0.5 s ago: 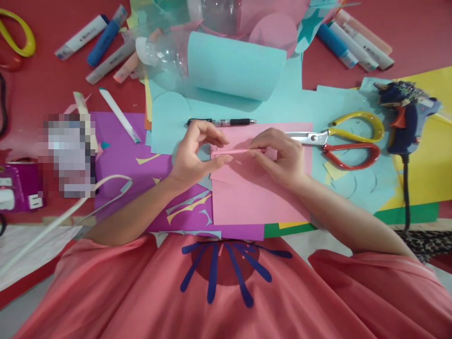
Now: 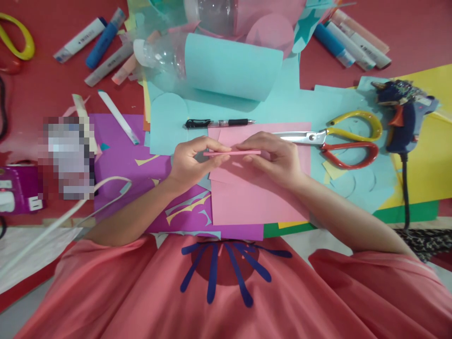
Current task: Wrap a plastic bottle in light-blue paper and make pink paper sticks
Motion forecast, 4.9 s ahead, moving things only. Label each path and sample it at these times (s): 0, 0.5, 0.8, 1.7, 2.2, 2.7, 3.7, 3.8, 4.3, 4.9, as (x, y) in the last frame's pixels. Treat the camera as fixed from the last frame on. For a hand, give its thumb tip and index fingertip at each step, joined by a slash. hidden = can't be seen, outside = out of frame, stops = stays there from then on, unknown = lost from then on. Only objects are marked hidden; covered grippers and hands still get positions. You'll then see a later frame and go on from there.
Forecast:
thin pink paper stick: (232, 153) (232, 153) (233, 151) (200, 119) stops
black pen: (220, 123) (220, 123) (220, 123) (220, 123) (223, 133) (221, 131) (220, 136) stops
left hand: (231, 156)/(227, 154) (235, 157)/(230, 156) (234, 155)/(224, 154) (220, 140)/(218, 128) (219, 145)/(227, 134) (223, 147)/(227, 136) (229, 155)/(236, 151) (227, 156)/(236, 152) (234, 164)/(235, 150) (237, 159)/(233, 156)
right hand: (240, 159)/(233, 154) (241, 157)/(232, 159) (243, 152)/(247, 155) (241, 154)/(246, 140) (242, 155)/(245, 136) (243, 153)/(243, 150) (249, 144)/(233, 156) (246, 147)/(233, 157) (241, 155)/(232, 155) (239, 157)/(234, 160)

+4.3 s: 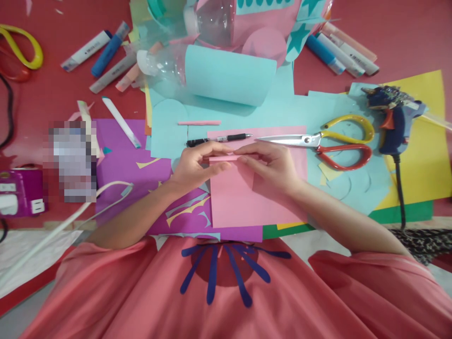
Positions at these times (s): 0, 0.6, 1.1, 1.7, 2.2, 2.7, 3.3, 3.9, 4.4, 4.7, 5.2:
left hand: (233, 166)/(233, 153) (236, 161)/(232, 158) (229, 153)/(231, 152) (230, 154)/(231, 153) (232, 158)/(236, 156) (231, 157)/(236, 151) (231, 155)/(234, 148) (231, 155)/(233, 150) (228, 156)/(232, 150) (231, 158)/(233, 151) (232, 159)/(234, 154)
right hand: (239, 157)/(231, 158) (238, 160)/(232, 163) (239, 157)/(236, 156) (241, 156)/(235, 155) (237, 158)/(236, 166) (239, 157)/(235, 157) (240, 156)/(236, 155) (241, 157)/(236, 156) (237, 157)/(234, 152) (236, 158)/(233, 160) (235, 159)/(233, 160)

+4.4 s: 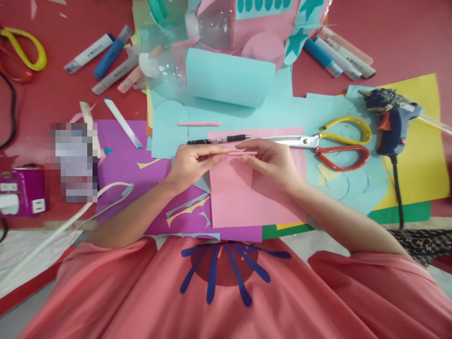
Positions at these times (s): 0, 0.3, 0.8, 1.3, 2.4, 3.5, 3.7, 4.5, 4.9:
small pink paper piece: (232, 170) (232, 172) (230, 173) (231, 172) (233, 170) (233, 168) (234, 167) (233, 162) (233, 160)
right hand: (237, 157)/(234, 152) (236, 158)/(233, 160) (234, 159)/(232, 160) (235, 160)/(233, 162) (236, 159)/(235, 158) (236, 157)/(234, 161) (237, 157)/(235, 160) (239, 156)/(239, 157) (239, 154)/(238, 154)

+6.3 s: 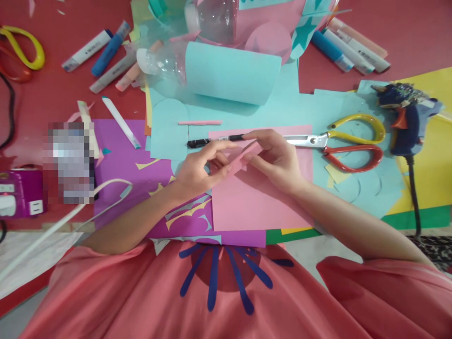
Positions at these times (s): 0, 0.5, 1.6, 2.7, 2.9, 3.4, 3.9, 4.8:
small pink paper piece: (239, 159) (245, 161) (239, 169) (234, 169) (230, 161) (232, 160) (230, 162) (229, 165)
dark blue hot glue gun: (408, 110) (408, 110) (408, 110) (408, 110) (408, 110) (410, 107) (381, 118) (301, 146)
left hand: (230, 168)/(239, 148) (242, 184)/(244, 145) (239, 198)/(246, 143) (236, 166)/(231, 167) (233, 163)/(228, 162) (233, 160)/(225, 159) (235, 164)/(223, 161) (235, 164)/(224, 161)
right hand: (241, 155)/(241, 146) (238, 160)/(235, 166) (232, 170)/(245, 179) (226, 180)/(240, 186) (262, 174)/(257, 165) (385, 147)/(396, 145) unknown

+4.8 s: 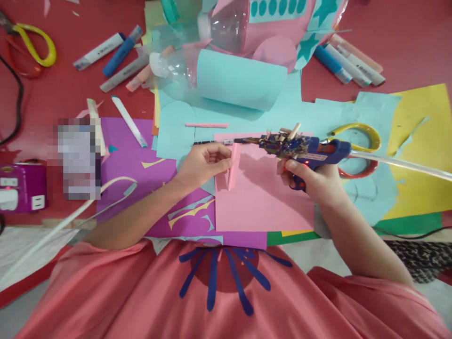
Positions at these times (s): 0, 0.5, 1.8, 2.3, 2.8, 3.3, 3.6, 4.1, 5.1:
small pink paper piece: (234, 166) (233, 164) (234, 161) (231, 157) (226, 150) (222, 144) (221, 144) (226, 150) (220, 143)
dark blue hot glue gun: (305, 151) (299, 153) (294, 159) (289, 163) (284, 167) (282, 170) (282, 170) (285, 167) (367, 129)
left hand: (241, 166)/(229, 162) (238, 164)/(229, 161) (239, 160)/(229, 160) (233, 155)/(226, 154) (226, 149)/(223, 150) (221, 142)/(218, 144) (221, 142)/(217, 143) (226, 148)/(221, 149) (222, 139)/(214, 143)
right hand: (282, 160)/(285, 175) (277, 164)/(284, 179) (272, 170)/(283, 180) (270, 177)/(282, 183) (268, 179)/(274, 185) (266, 182)/(267, 185) (266, 181)/(267, 184) (267, 179)/(272, 183) (346, 145)/(342, 146)

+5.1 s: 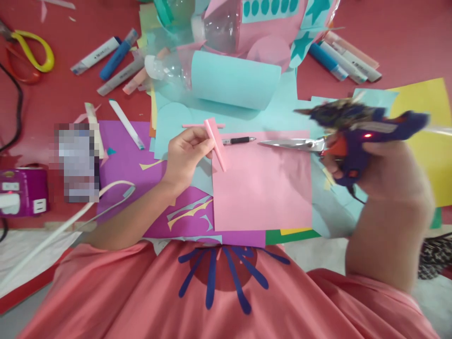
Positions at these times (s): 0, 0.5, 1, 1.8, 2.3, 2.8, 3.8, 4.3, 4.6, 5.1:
small pink paper piece: (215, 144) (219, 146) (220, 149) (230, 154) (234, 155) (235, 158) (237, 161) (241, 156) stops
dark blue hot glue gun: (360, 127) (430, 119) (401, 122) (396, 121) stops
left hand: (217, 140)/(210, 144) (218, 145)/(212, 145) (220, 147)/(216, 148) (229, 157)/(222, 157) (229, 158)/(224, 159) (233, 160)/(226, 162) (235, 163)/(232, 163) (233, 160)/(227, 159) stops
right hand: (341, 143)/(337, 144) (425, 117)/(412, 129) (409, 110)/(394, 123) (238, 164)/(241, 167) (240, 160)/(241, 160) (239, 161)/(240, 162) (237, 163)/(237, 166) (243, 159)/(242, 161) stops

